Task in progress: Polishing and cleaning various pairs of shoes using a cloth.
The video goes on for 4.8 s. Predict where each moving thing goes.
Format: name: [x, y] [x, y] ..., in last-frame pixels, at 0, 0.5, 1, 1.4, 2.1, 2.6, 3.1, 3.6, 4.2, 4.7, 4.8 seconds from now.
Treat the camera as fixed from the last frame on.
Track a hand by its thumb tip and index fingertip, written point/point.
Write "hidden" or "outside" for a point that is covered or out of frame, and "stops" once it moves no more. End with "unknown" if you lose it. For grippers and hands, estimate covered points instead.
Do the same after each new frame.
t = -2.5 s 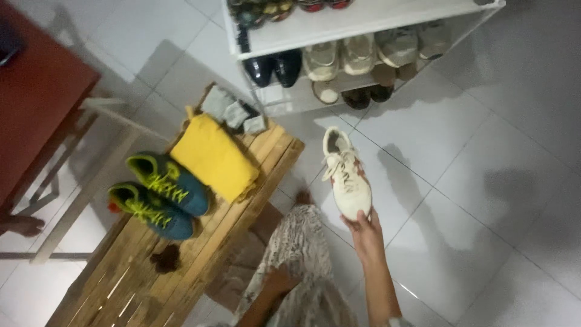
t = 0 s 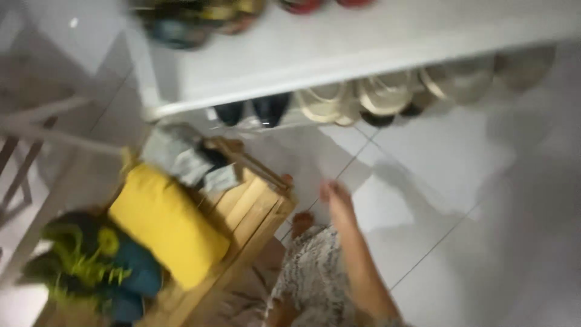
right hand: [327, 183]/[320, 190] [311, 311]/[308, 314] [179, 320]/[181, 317] outside outside outside outside outside outside outside outside

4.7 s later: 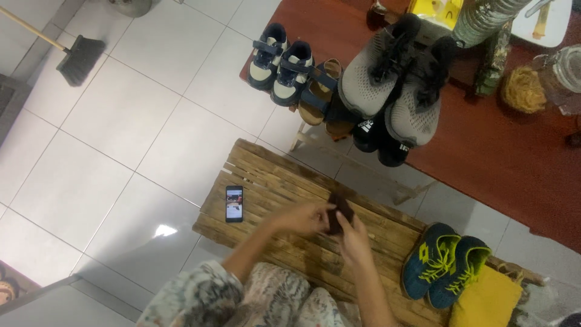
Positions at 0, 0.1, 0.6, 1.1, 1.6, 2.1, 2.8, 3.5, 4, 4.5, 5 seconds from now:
dark brown cloth: [340, 213] [341, 222] [357, 237] [364, 234] [371, 232] [378, 247] [409, 322] outside outside [405, 325] [411, 299]
navy and white toddler sneaker: [292, 74] [292, 74] [292, 76] [294, 68] [293, 116] [347, 242] [395, 273] [403, 293] [402, 295] [364, 256] [366, 250]
left hand: [327, 227]/[334, 213] [309, 181]/[311, 176] [303, 79]/[295, 59] [300, 68]/[286, 55] [283, 122]/[272, 105] [346, 264]/[352, 240] outside/[407, 302] [408, 315]/[391, 303] [404, 315]/[383, 290] [371, 283]/[362, 296] [372, 283]/[372, 277]
right hand: [337, 212]/[339, 209] [344, 220]/[341, 216] [363, 234]/[364, 231] [371, 230]/[371, 228] [378, 231]/[380, 232] [396, 269]/[386, 235] [417, 326]/[413, 315] outside outside/[428, 323] [414, 321]/[404, 316] [415, 308]/[404, 297]

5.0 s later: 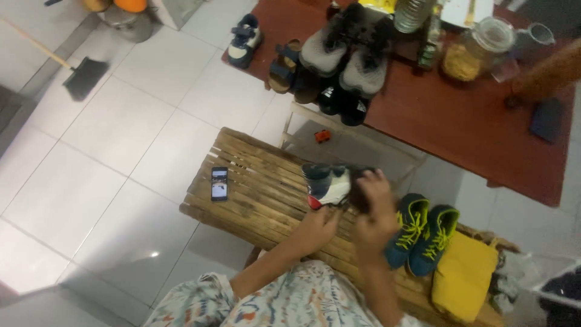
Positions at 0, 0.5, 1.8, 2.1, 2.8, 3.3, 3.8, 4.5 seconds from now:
dark brown cloth: [361, 189] [327, 193] [345, 207] [369, 208] [372, 213] [365, 236] [366, 241] [370, 210]
navy and white toddler sneaker: [334, 184] [338, 181] [347, 189] [346, 193] [362, 199] [361, 201] [344, 205] [326, 204]
left hand: [341, 213]/[342, 211] [331, 218]/[338, 198] [338, 225]/[346, 218] [341, 220]/[338, 223] [342, 204]/[361, 201] [337, 212]/[358, 210] [328, 216]/[344, 218] [315, 213]/[329, 204]
right hand: [367, 200]/[352, 181] [325, 199]/[314, 192] [347, 226]/[343, 208] [378, 227]/[359, 209] [380, 228]/[365, 215] [381, 244]/[369, 230] [373, 239]/[370, 224] [369, 213]/[367, 200]

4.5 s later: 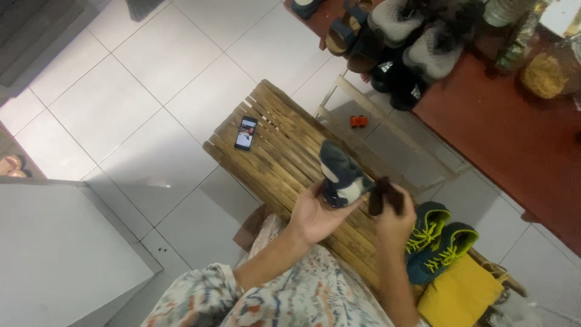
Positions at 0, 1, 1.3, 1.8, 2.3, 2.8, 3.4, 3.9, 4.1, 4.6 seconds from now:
dark brown cloth: [386, 196] [387, 173] [378, 175] [362, 172] [352, 173] [343, 169] [342, 162] [334, 175] [381, 169] [377, 185]
navy and white toddler sneaker: [343, 175] [358, 204] [342, 200] [340, 166] [348, 157] [341, 159] [330, 165] [357, 167] [356, 181] [379, 171]
left hand: [330, 181]/[346, 176] [318, 169]/[348, 192] [321, 185]/[343, 178] [331, 177]/[332, 154] [342, 173]/[341, 146] [337, 163]/[335, 152] [320, 164]/[325, 158] [330, 161]/[343, 174] [347, 168]/[355, 176] [358, 158]/[379, 175]
right hand: [384, 199]/[387, 185] [388, 194]/[381, 170] [369, 180]/[372, 169] [363, 189]/[358, 163] [364, 188]/[354, 164] [359, 189]/[341, 163] [348, 181]/[333, 158] [331, 180]/[324, 169] [374, 191]/[374, 165] [371, 205]/[378, 176]

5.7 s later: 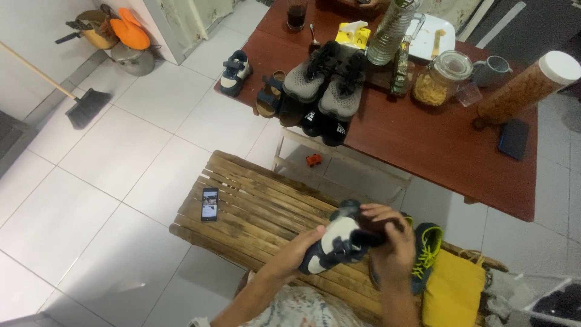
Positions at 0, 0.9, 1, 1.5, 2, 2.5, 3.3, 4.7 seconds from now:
dark brown cloth: [377, 225] [399, 247] [409, 243] [403, 248] [329, 262] [283, 263] [307, 211] [345, 226]
navy and white toddler sneaker: [338, 243] [359, 250] [366, 261] [364, 257] [326, 223] [306, 217] [295, 230] [315, 235]
left hand: [323, 225]/[342, 236] [342, 245]/[375, 253] [345, 251]/[382, 262] [353, 251]/[383, 258] [312, 227]/[330, 233] [288, 217]/[309, 222] [292, 226]/[291, 219] [298, 223]/[318, 238]
right hand: [382, 226]/[370, 221] [404, 258]/[395, 233] [415, 253]/[402, 233] [407, 261]/[399, 243] [341, 265]/[322, 251] [294, 262]/[278, 246] [310, 215]/[305, 201] [340, 236]/[349, 216]

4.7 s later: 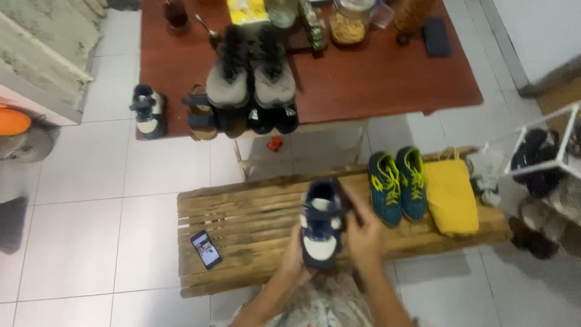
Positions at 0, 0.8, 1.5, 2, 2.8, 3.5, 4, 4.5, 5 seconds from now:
dark brown cloth: [347, 202] [304, 216] [310, 233] [314, 222] [378, 252] [421, 272] outside outside outside
navy and white toddler sneaker: [322, 223] [300, 204] [300, 202] [313, 242] [338, 232] [408, 232] [574, 297] outside outside
left hand: [302, 221]/[327, 223] [286, 211]/[289, 209] [307, 234]/[286, 217] [302, 234]/[292, 217] [315, 244]/[313, 227] [388, 231]/[395, 227] [539, 287]/[546, 288] outside outside
right hand: [347, 213]/[345, 191] [318, 222]/[302, 207] [319, 238]/[310, 222] [338, 230]/[316, 218] [351, 231]/[355, 220] [423, 273]/[414, 267] outside outside outside

